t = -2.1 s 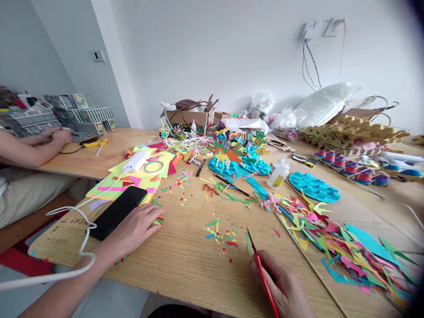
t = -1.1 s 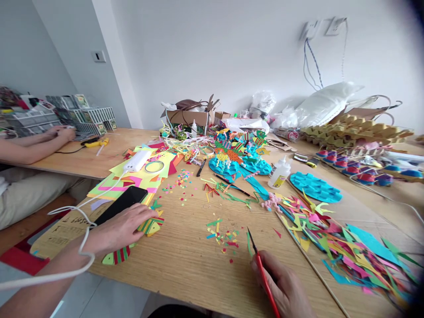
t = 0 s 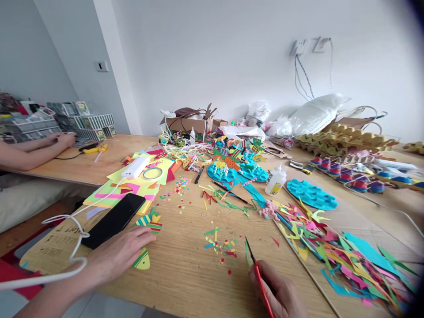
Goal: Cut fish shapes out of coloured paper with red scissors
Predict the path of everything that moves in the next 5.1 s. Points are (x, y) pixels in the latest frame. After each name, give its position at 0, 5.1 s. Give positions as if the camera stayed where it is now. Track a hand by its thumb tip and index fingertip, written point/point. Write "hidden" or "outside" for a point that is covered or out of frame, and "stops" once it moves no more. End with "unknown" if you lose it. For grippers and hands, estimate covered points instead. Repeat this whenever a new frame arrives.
red scissors: (258, 276) (272, 214)
left hand: (138, 246)/(158, 244) (212, 144)/(209, 141)
right hand: (248, 269)/(256, 292) (251, 215)/(252, 214)

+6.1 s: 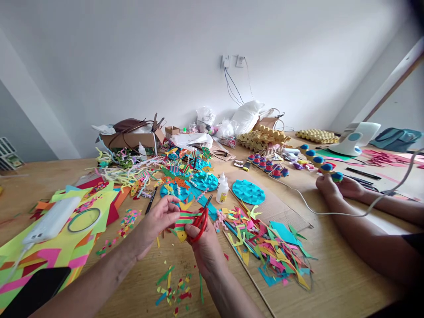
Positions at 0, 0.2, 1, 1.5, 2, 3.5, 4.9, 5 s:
red scissors: (201, 220) (199, 220) (198, 231) (204, 229) (204, 233) (192, 234) (188, 264) (188, 264)
yellow paper fish with red and green strips: (184, 220) (182, 220) (174, 223) (180, 223) (173, 230) (159, 230) (164, 222) (165, 222)
left hand: (180, 211)/(181, 202) (184, 220)/(184, 209) (172, 222)/(170, 208) (166, 229)/(168, 215) (162, 232)/(171, 232) (169, 234)/(168, 224) (173, 225)/(171, 221) (175, 225)/(172, 221)
right hand: (185, 226)/(191, 214) (183, 228)/(191, 216) (180, 238)/(188, 225) (187, 237)/(192, 224) (189, 239)/(192, 229) (175, 240)/(182, 227) (177, 254)/(177, 273) (177, 254)/(176, 273)

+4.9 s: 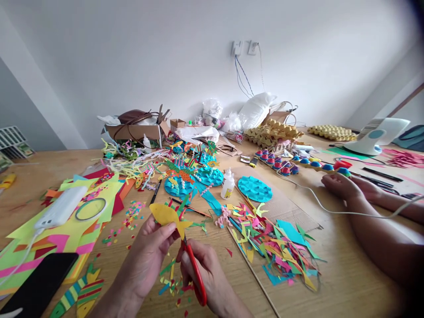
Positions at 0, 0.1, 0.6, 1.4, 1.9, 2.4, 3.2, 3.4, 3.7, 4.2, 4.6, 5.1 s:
yellow paper fish with red and green strips: (168, 217) (169, 217) (170, 219) (170, 221) (172, 222) (172, 222) (176, 225) (176, 225) (176, 227) (173, 228) (171, 228) (173, 233)
left hand: (177, 221)/(175, 217) (179, 221)/(177, 217) (181, 224)/(176, 218) (183, 227)/(177, 222) (185, 228)/(181, 223) (184, 229)/(180, 224) (185, 234)/(183, 227) (186, 234)/(183, 227) (186, 235)/(182, 228) (182, 233)/(179, 229) (179, 230)/(174, 229) (181, 233)/(180, 232)
right hand: (181, 250)/(181, 268) (181, 250)/(180, 268) (181, 249)/(179, 269) (182, 254)/(186, 273) (184, 250)/(191, 272) (185, 252)/(190, 271) (187, 254)/(190, 269) (186, 253)/(190, 270) (187, 253)/(192, 271) (183, 255)/(192, 273) (181, 256)/(191, 274) (183, 257)/(191, 277)

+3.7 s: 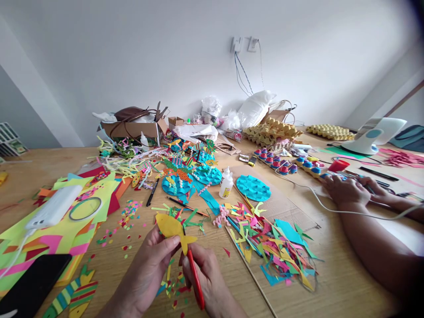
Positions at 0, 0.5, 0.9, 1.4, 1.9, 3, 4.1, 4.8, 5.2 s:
left hand: (182, 237)/(179, 229) (178, 235)/(175, 230) (175, 231)/(170, 230) (177, 235)/(176, 233) (176, 232)/(171, 232) (182, 232)/(178, 230) (180, 233)/(175, 231) (181, 234)/(178, 232) (178, 236)/(174, 235)

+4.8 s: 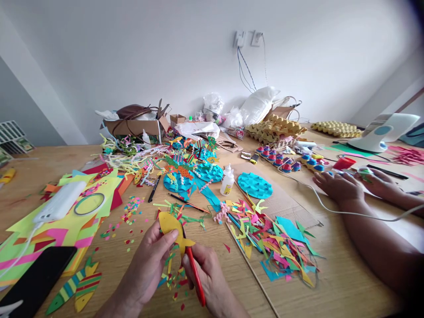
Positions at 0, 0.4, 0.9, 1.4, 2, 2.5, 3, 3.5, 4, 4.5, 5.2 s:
yellow paper fish with red and green strips: (173, 229) (171, 230) (171, 235) (171, 235) (167, 236) (167, 237) (168, 236) (168, 238) (168, 237) (170, 238) (161, 239)
left hand: (181, 228)/(178, 227) (179, 230)/(175, 229) (179, 233)/(178, 232) (179, 234)/(178, 233) (173, 233)/(173, 238) (176, 237)/(178, 236) (176, 235)/(176, 236) (175, 237)/(177, 237) (176, 236)/(176, 236) (178, 238)/(182, 236) (167, 239)/(168, 244)

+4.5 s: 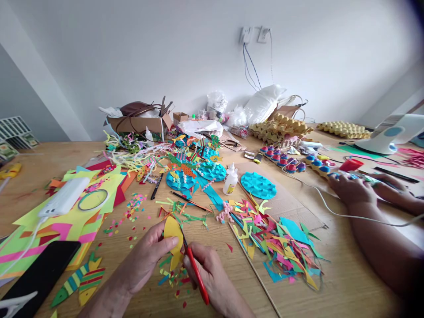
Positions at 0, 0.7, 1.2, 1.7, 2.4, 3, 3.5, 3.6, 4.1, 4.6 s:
red scissors: (192, 259) (190, 260) (199, 241) (191, 236) (203, 225) (197, 229) (192, 227) (190, 228) (187, 234) (178, 257)
yellow paper fish with red and green strips: (174, 237) (164, 237) (171, 244) (171, 243) (171, 222) (167, 227) (165, 231) (163, 230) (156, 221) (152, 220)
left hand: (181, 237)/(186, 234) (171, 237)/(171, 242) (173, 249)/(176, 246) (170, 246)/(174, 243) (167, 226)/(167, 216) (170, 232)/(169, 230) (177, 239)/(175, 231) (177, 239)/(173, 229) (165, 226)/(166, 225) (160, 224)/(158, 223)
right hand: (183, 254)/(191, 273) (182, 258)/(190, 276) (186, 246)/(186, 236) (185, 241)/(186, 240) (186, 225)/(192, 219) (180, 230)/(185, 225) (174, 234)/(181, 227) (172, 237)/(179, 228) (174, 233)/(177, 237) (169, 254)/(178, 269)

